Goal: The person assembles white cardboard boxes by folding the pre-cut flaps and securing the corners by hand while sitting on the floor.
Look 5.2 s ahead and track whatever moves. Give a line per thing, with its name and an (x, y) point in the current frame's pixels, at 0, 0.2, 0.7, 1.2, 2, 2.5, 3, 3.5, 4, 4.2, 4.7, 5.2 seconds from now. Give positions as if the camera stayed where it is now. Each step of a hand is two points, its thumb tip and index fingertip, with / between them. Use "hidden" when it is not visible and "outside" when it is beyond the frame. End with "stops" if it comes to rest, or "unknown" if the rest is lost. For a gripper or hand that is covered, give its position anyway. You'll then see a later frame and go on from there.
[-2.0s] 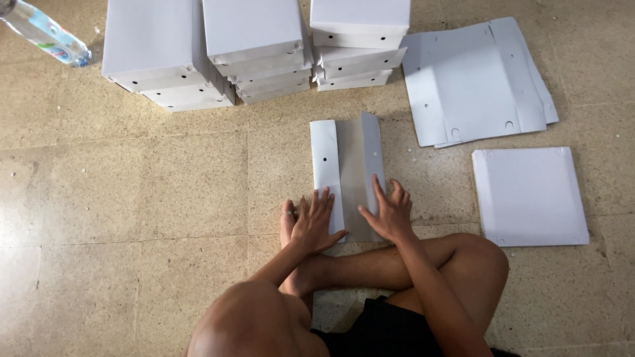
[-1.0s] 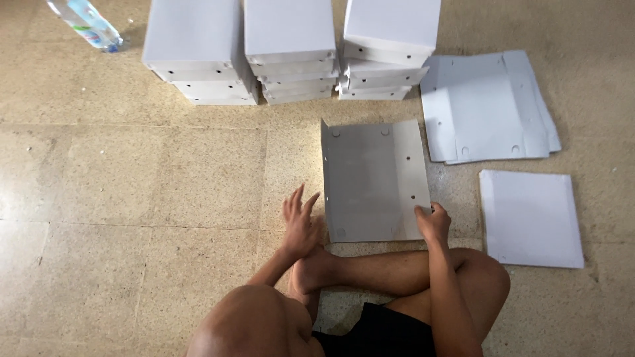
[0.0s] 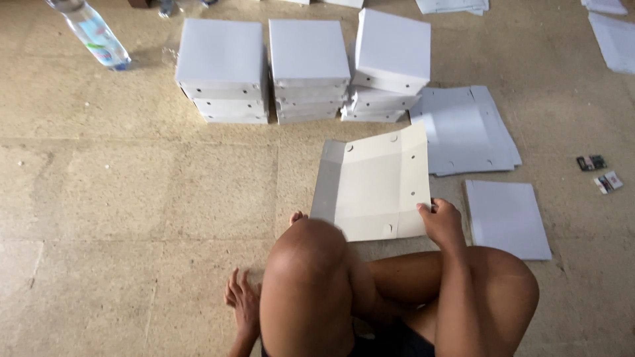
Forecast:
white cardboard box blank with grey inside: (373, 186) (377, 186) (362, 183) (365, 179) (368, 175) (368, 189) (355, 176) (353, 174) (354, 169) stops
left hand: (261, 285)/(248, 269) (260, 281)/(248, 266) (223, 277)/(208, 274) (302, 221)/(287, 198) (321, 230)/(320, 207) (344, 215)/(335, 210) (343, 228)/(353, 199) (353, 229)/(355, 218) (357, 213)/(359, 211) (362, 224)/(365, 222) (368, 218)/(366, 195) (352, 220)/(352, 216)
right hand: (420, 202)/(426, 213) (427, 209)/(431, 221) (407, 212)/(411, 211) (419, 211)/(419, 210) (416, 210)/(411, 205) (415, 231)/(401, 213) (406, 222)/(395, 213) (397, 213)/(397, 209) (410, 194)/(405, 199) (398, 201)/(402, 199) (398, 208)/(397, 204) (395, 215)/(394, 203)

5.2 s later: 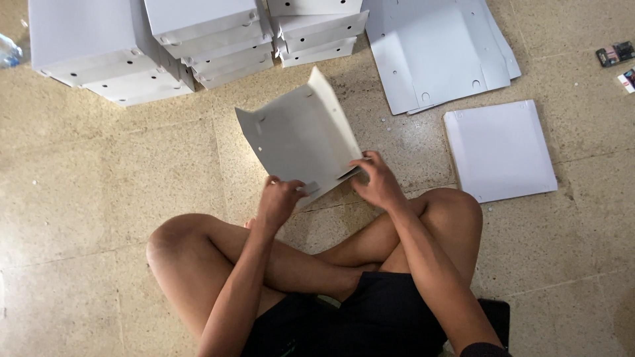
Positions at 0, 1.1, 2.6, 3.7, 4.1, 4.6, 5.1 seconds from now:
white cardboard box blank with grey inside: (302, 138) (301, 168) (284, 165) (278, 165) (277, 166) (276, 167) (295, 181)
left hand: (306, 197)/(306, 192) (330, 218)/(333, 207) (325, 206)/(322, 200) (321, 200)/(323, 194) (322, 199)/(325, 193) (324, 205)/(328, 201) (341, 168)/(330, 162)
right hand: (354, 184)/(350, 170) (344, 207)/(358, 162) (335, 201)/(335, 190) (326, 198)/(332, 188) (328, 194)/(330, 191) (327, 191)/(331, 189) (347, 173)/(353, 167)

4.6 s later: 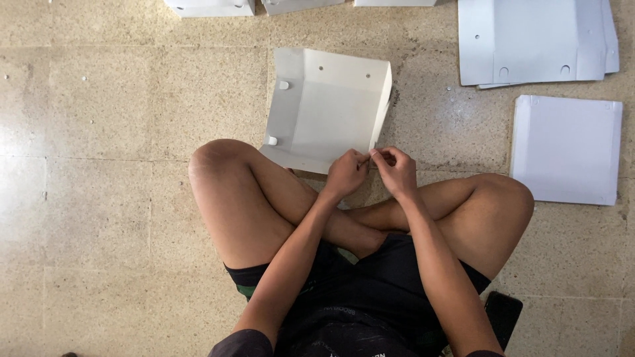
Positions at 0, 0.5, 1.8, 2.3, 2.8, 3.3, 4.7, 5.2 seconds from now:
white cardboard box blank with grey inside: (326, 113) (343, 132) (332, 135) stops
left hand: (366, 163)/(369, 161) (396, 127)/(383, 121) (383, 135)/(386, 134) (386, 133)/(392, 128) (388, 132)/(394, 126) (389, 129)/(394, 129) (391, 136)/(392, 134) (393, 135)/(394, 134)
right hand: (374, 149)/(377, 149) (399, 136)/(404, 131) (401, 135)/(398, 136) (401, 135)/(401, 135) (402, 135)/(402, 133) (399, 137)/(397, 138) stops

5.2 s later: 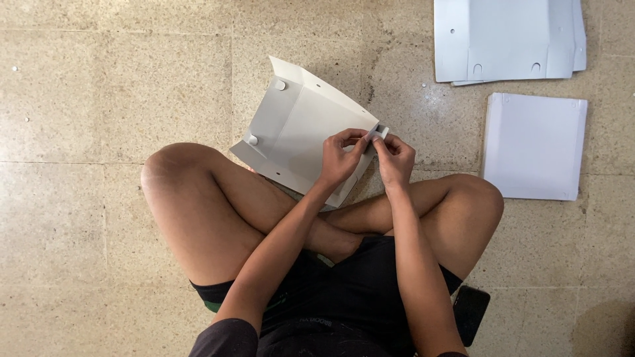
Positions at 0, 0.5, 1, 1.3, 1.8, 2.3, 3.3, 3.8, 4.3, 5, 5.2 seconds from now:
left hand: (368, 135)/(369, 133) (369, 135)/(370, 133) (370, 138)/(372, 136) (373, 140)/(375, 134) (372, 139)/(376, 134) (368, 134)/(372, 130) (373, 133)/(376, 126) (377, 138)/(379, 130) (374, 135)/(374, 128) (386, 152)/(376, 122) (375, 149)/(378, 127)
right hand: (375, 137)/(374, 137) (377, 136)/(376, 138) (378, 136)/(379, 136) (379, 137)/(382, 138) (377, 138)/(380, 139) (375, 138)/(375, 141) (379, 137)/(385, 135) (379, 140)/(380, 144) (379, 139)/(381, 137) (387, 144)/(382, 120) (388, 139)/(390, 121)

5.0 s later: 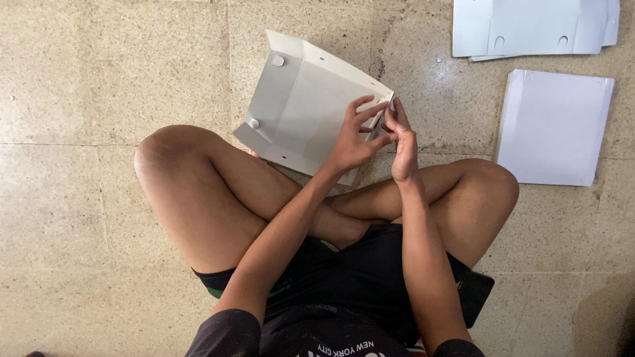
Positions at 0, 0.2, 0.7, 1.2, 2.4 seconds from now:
white cardboard box blank with grey inside: (312, 109) (310, 106) (336, 86) (354, 76) (357, 105)
left hand: (396, 136)/(387, 104) (383, 132)/(388, 109) (363, 147)/(379, 141) (314, 146)/(281, 89) (324, 132)/(275, 94)
right hand: (397, 128)/(392, 101) (399, 122)/(401, 102) (392, 125)/(398, 112) (350, 154)/(398, 115) (396, 135)/(421, 110)

